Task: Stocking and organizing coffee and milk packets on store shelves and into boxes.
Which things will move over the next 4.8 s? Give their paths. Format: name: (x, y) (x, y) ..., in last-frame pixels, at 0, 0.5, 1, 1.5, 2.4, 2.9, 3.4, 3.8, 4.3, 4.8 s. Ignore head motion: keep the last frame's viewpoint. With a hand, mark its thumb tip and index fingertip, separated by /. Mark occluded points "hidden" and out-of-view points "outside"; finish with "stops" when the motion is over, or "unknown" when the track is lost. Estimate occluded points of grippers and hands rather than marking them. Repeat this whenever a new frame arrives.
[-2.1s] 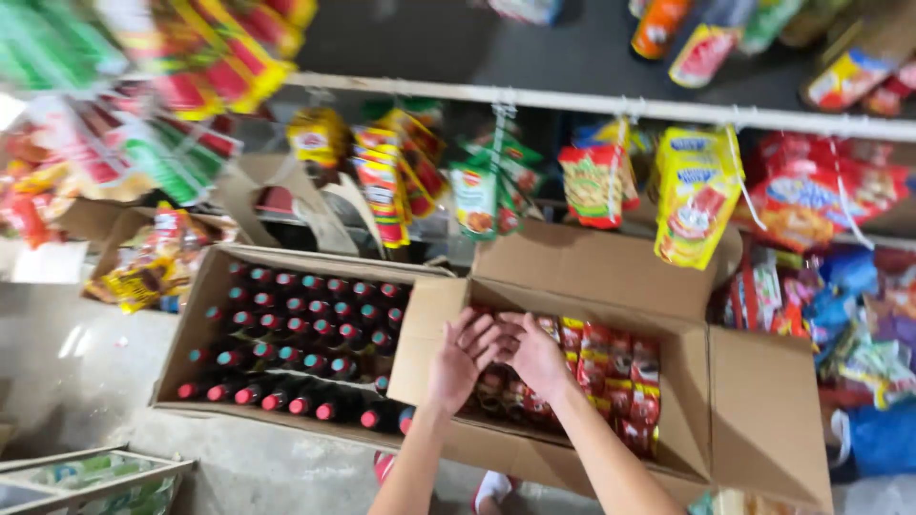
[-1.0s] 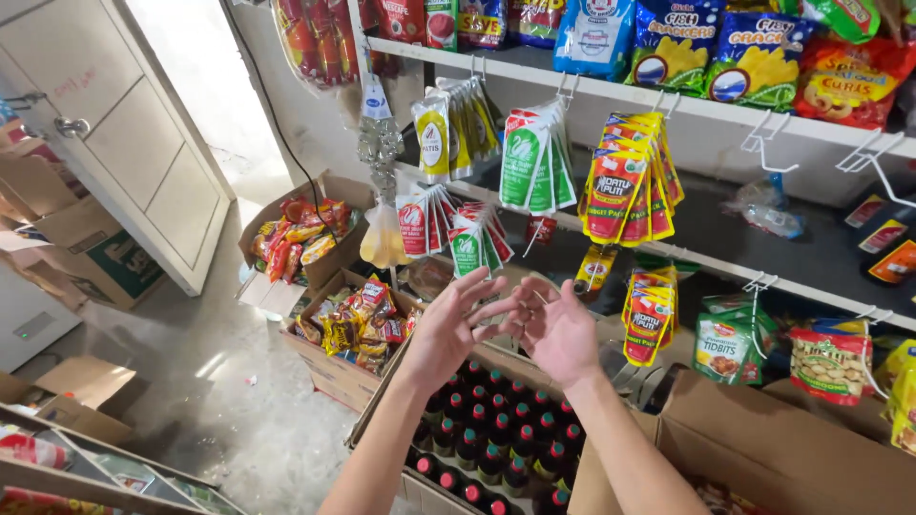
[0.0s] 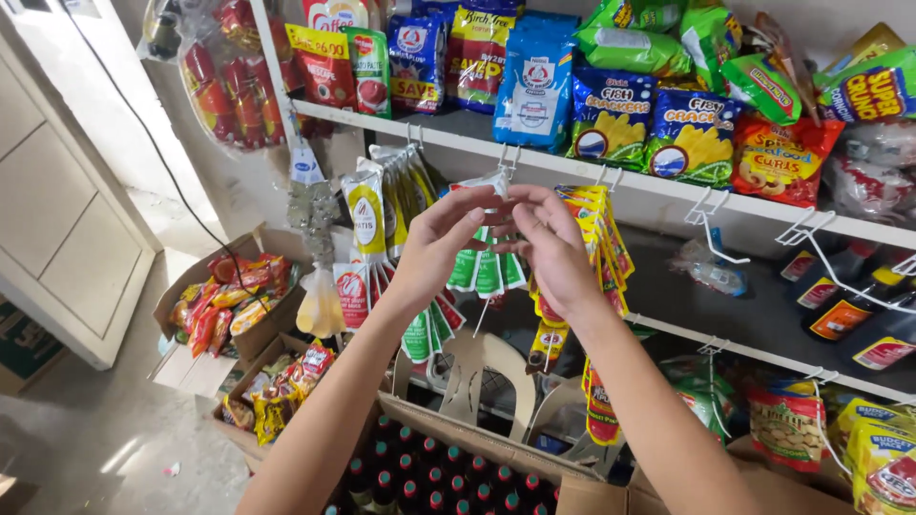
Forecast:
blue Bear Brand milk packet: (534, 94) (534, 94) (533, 94) (537, 89) (534, 114) (590, 204) (721, 423) outside outside outside
left hand: (476, 213)/(490, 188) (489, 136)/(502, 126) (515, 112)/(499, 90) (537, 120)/(511, 93) (500, 61)/(501, 75) (562, 130)/(574, 155) (705, 294)/(677, 316) outside outside outside
right hand: (520, 207)/(507, 195) (573, 116)/(569, 117) (548, 109)/(559, 119) (539, 110)/(554, 107) (597, 71)/(592, 67) (704, 157)/(664, 168) (909, 397)/(849, 422) outside outside outside

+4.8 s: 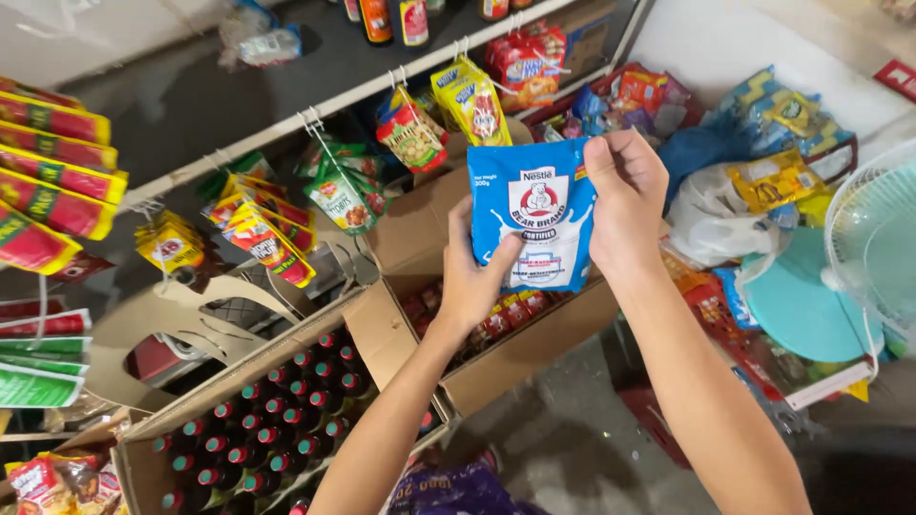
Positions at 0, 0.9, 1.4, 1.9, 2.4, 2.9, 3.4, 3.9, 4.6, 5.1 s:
blue Bear Brand milk packet: (535, 215) (464, 245) (460, 278) (442, 285) (424, 285) (417, 288) (414, 284) (414, 281) (425, 289) (425, 289)
left hand: (516, 239)/(479, 197) (433, 256)/(442, 264) (436, 293)/(448, 308) (445, 304)/(428, 319) (438, 297)/(407, 306) (444, 300)/(414, 296) (435, 310)/(417, 296) (448, 305)/(412, 300) (450, 307)/(410, 303) (440, 302)/(424, 301)
right hand: (598, 141)/(593, 155) (488, 233)/(483, 244) (470, 275)/(470, 283) (458, 300)/(453, 293) (439, 295)/(438, 291) (432, 293)/(430, 284) (438, 288)/(420, 269) (439, 298)/(413, 274) (451, 307)/(433, 279) (445, 302)/(430, 276)

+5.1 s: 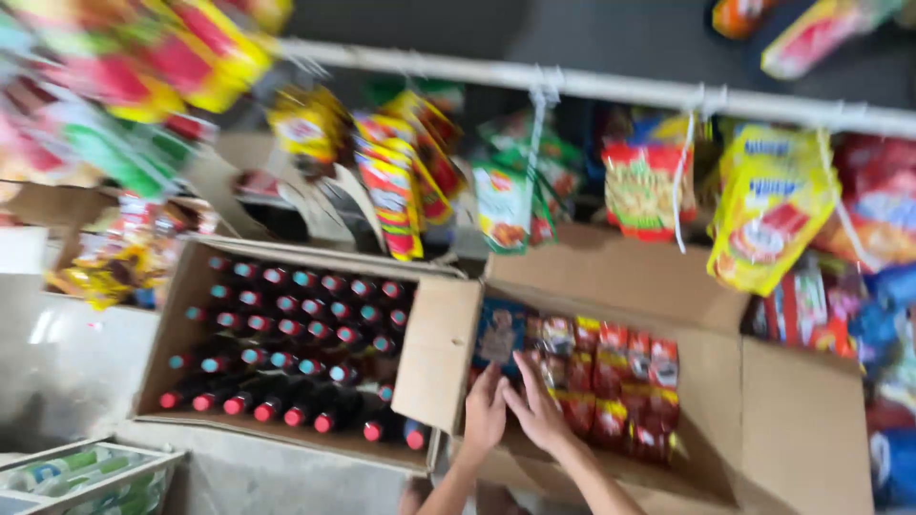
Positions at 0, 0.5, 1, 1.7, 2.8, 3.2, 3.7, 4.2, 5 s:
left hand: (502, 378)/(492, 359) (356, 378)/(355, 354) (4, 340)/(41, 286) outside outside outside outside outside unknown
right hand: (505, 387)/(517, 350) (377, 415)/(381, 370) (104, 329)/(124, 265) outside outside outside outside outside unknown

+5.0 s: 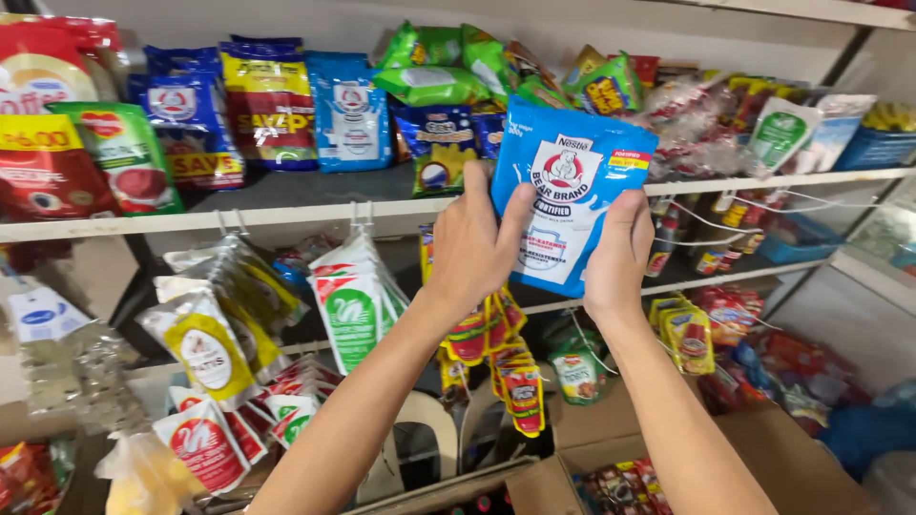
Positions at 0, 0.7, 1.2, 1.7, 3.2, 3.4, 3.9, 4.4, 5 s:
blue Bear Brand milk packet: (564, 197) (842, 404) (861, 434) (716, 452) outside outside outside outside outside
left hand: (526, 185)/(491, 179) (673, 343)/(660, 362) (681, 396)/(676, 414) (656, 440)/(642, 436) outside outside outside outside outside
right hand: (636, 192)/(605, 168) (772, 341)/(720, 340) (762, 374)/(720, 371) (707, 417)/(693, 424) outside outside outside outside outside

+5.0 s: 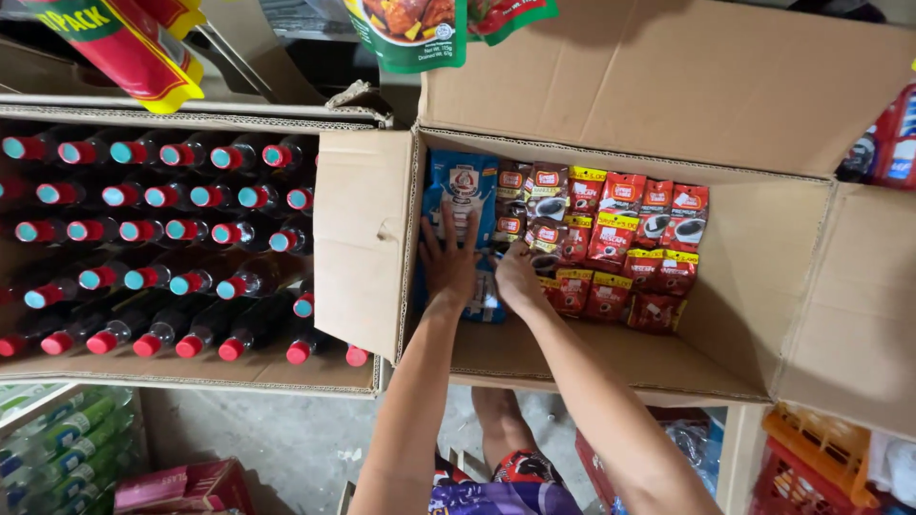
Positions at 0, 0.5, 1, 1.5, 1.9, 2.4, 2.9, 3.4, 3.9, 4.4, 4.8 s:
blue Bear Brand milk packet: (478, 289) (481, 289) (467, 310) stops
left hand: (479, 254)/(474, 211) (473, 260)/(478, 214) (481, 239)/(467, 215) (373, 243)/(424, 223) (100, 388)/(220, 349) unknown
right hand: (499, 252)/(516, 249) (511, 259)/(504, 247) (507, 258)/(508, 258) (531, 247)/(506, 280) (376, 253)/(330, 322) unknown

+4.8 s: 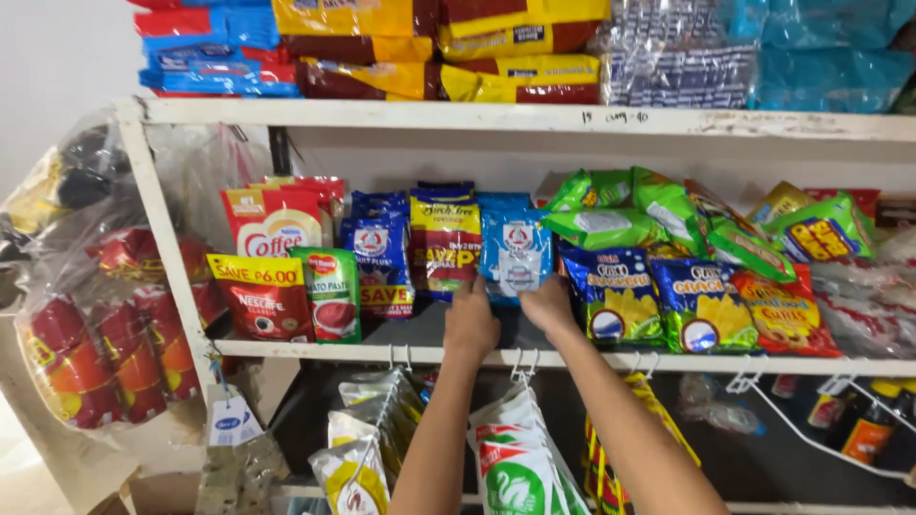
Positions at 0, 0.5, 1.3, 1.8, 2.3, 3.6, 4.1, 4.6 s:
blue Bear Brand milk packet: (517, 253) (515, 252) (498, 245) (499, 252) (533, 278) hidden hidden outside
left hand: (487, 314)/(478, 275) (484, 307)/(470, 271) (492, 267)/(460, 266) (471, 247)/(451, 251) (477, 258)/(463, 276) outside outside outside
right hand: (520, 289)/(537, 278) (512, 289)/(537, 268) (508, 267)/(535, 256) (524, 257)/(541, 243) (576, 249)/(560, 252) outside unknown

